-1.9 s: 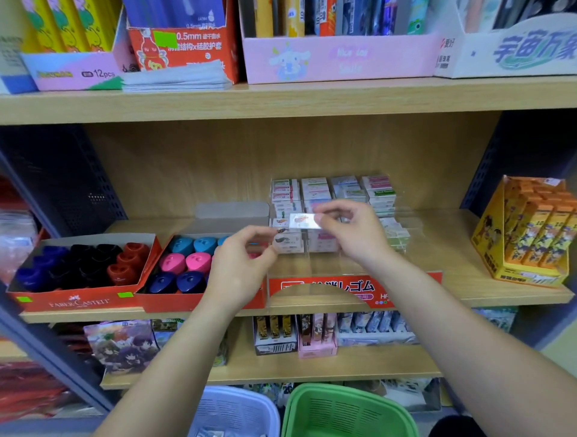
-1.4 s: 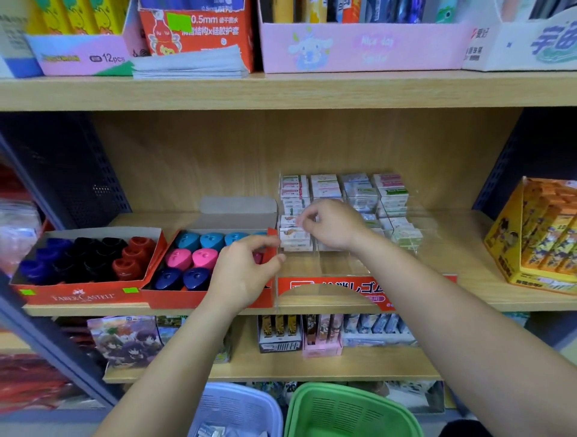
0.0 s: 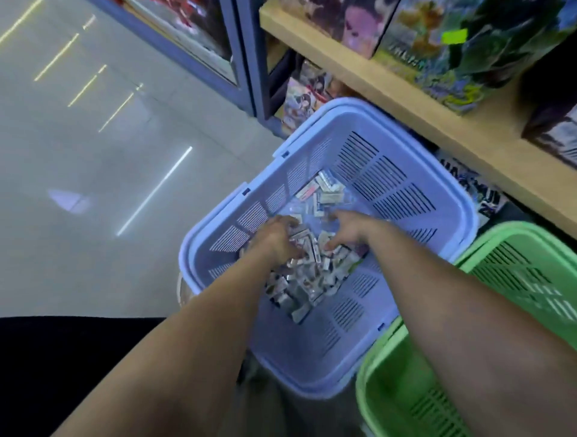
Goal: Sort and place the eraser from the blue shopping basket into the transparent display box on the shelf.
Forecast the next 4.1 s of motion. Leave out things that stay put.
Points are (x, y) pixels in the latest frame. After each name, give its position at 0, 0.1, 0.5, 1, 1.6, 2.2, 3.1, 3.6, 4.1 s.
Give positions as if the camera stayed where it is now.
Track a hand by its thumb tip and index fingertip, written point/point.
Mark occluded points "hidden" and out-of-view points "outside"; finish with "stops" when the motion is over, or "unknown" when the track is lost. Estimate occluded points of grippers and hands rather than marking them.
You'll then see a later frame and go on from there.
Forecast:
handful of small wrapped erasers: hidden hidden (303, 244) (303, 242) (303, 236) (300, 223) (302, 218) (303, 220) (282, 232)
left hand: (303, 256)/(296, 223) (306, 262)/(300, 224) (309, 266)/(299, 228) (303, 262)/(290, 233) (306, 260)/(303, 238) (305, 235)/(297, 215) (311, 223)/(302, 208) (313, 212)/(306, 205) (299, 239)/(283, 229)
right hand: (323, 249)/(331, 216) (323, 251)/(330, 220) (314, 260)/(327, 231) (306, 262)/(315, 231) (305, 258)/(308, 230) (311, 233)/(309, 218) (320, 210)/(324, 193) (313, 217)/(315, 203) (310, 230)/(311, 220)

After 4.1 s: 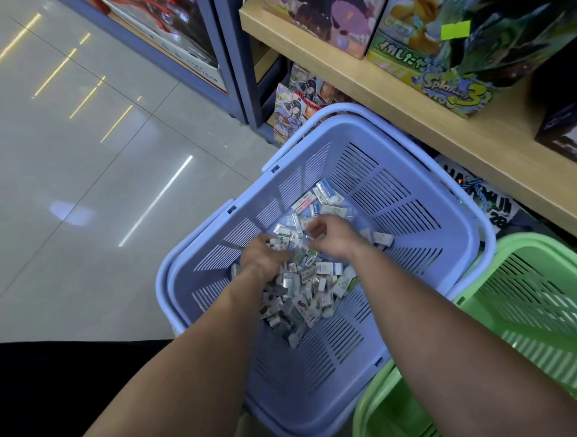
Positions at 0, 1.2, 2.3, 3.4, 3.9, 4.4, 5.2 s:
handful of small wrapped erasers: (278, 245) (329, 205) hidden hidden hidden hidden hidden
left hand: (295, 252)/(279, 241) (344, 214)/(348, 183) unknown
right hand: (306, 242)/(308, 232) (376, 198)/(376, 168) unknown

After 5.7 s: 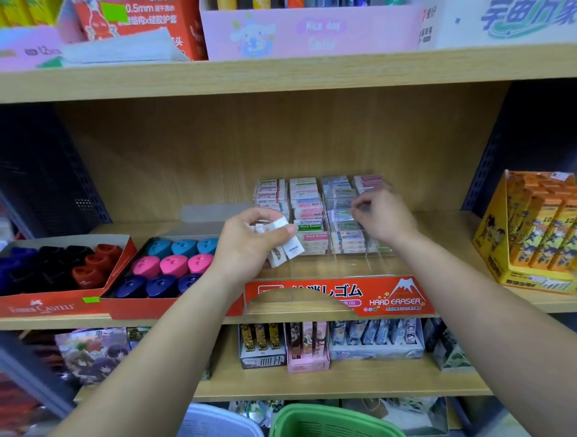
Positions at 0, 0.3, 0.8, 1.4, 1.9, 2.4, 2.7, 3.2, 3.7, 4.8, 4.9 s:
handful of small wrapped erasers: (279, 241) (274, 240) (270, 248) (272, 256) (269, 247) (266, 246) (276, 245) (276, 242) (270, 250) (183, 256) (182, 256)
white eraser with light blue label: (288, 240) (294, 237) (304, 230) (306, 234) (343, 219) stops
white eraser with black print: hidden hidden hidden hidden hidden hidden (279, 256) (294, 243) (303, 246) (267, 224) (270, 227)
left hand: (295, 228)/(286, 220) (291, 223)/(282, 218) (292, 226)/(288, 221) (298, 244)/(291, 222) (293, 227)/(285, 233) (280, 221)/(276, 230) (288, 215)/(286, 235) (300, 222)/(295, 230) (296, 243)/(297, 231) (197, 246)/(198, 230) (194, 244)/(195, 230)
right hand: (352, 209)/(349, 208) (342, 205)/(332, 204) (313, 233)/(308, 223) (319, 246)/(318, 225) (355, 211)/(350, 203) (345, 221)/(338, 220) (273, 256)/(287, 254) (294, 254)/(297, 243) (309, 248)/(306, 244) (273, 213)/(269, 216) (276, 217)/(271, 223)

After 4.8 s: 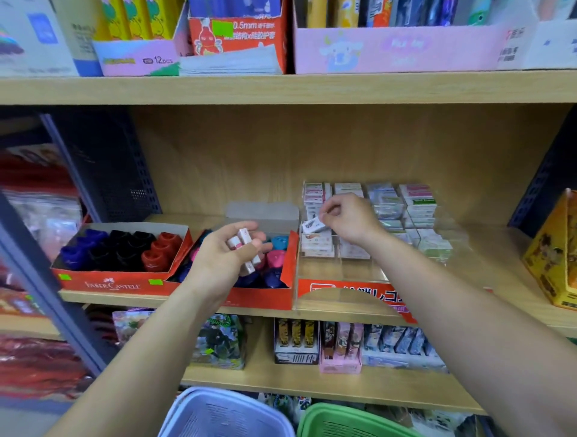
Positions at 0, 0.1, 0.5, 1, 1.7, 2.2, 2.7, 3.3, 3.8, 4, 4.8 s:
handful of small wrapped erasers: (243, 250) (242, 249) (264, 238) hidden hidden hidden hidden hidden hidden hidden hidden
white eraser with pink label: hidden hidden (274, 246) (315, 238) (353, 270) (408, 237) (394, 222) hidden hidden hidden (399, 229)
white eraser with pink label: hidden hidden hidden (276, 246) (289, 252) (319, 240) (345, 237) (357, 240) (363, 243) (361, 240) (400, 205)
left hand: (257, 241)/(258, 226) (254, 239)/(255, 226) (278, 221)/(278, 221) (301, 229)/(300, 222) (307, 260)/(314, 244) (319, 252)/(334, 219) (354, 248)/(351, 231) (350, 246)/(348, 227) (360, 254)/(355, 231) (364, 253)/(352, 238) (344, 236)/(339, 218)
right hand: (322, 216)/(319, 218) (324, 219)/(320, 225) (296, 238)/(295, 234) (322, 247)/(322, 242) (353, 272)/(353, 252) (409, 239)/(418, 229) (400, 215)/(398, 214) (375, 221)/(368, 235) (370, 252)/(374, 227) (367, 252)/(367, 233) (413, 201)/(406, 197)

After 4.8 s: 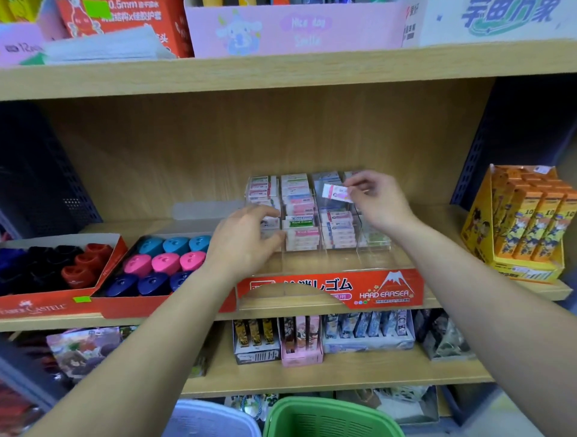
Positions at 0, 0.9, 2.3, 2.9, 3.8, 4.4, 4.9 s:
left hand: (282, 229)/(278, 211) (263, 248)/(260, 224) outside outside outside outside outside
right hand: (350, 188)/(342, 184) (296, 222)/(293, 213) outside outside outside outside outside

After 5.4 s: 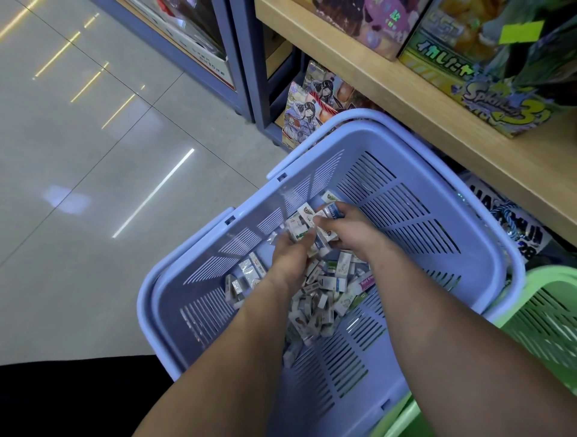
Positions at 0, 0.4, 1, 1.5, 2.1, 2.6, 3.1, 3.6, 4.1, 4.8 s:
white eraser with dark blue label: (331, 213) (351, 202) outside outside outside outside outside hidden hidden hidden
handful of white wrapped erasers: (299, 225) (308, 231) (436, 293) (418, 373) (436, 386) (446, 386) outside hidden hidden hidden
left hand: (323, 221)/(306, 230) (323, 235)/(318, 223) outside/(416, 230) outside/(440, 299) outside/(476, 343) outside/(451, 319) outside/(574, 402) unknown
right hand: (313, 219)/(315, 214) (329, 209)/(332, 201) (485, 367)/(519, 347) outside outside/(537, 407) outside outside unknown

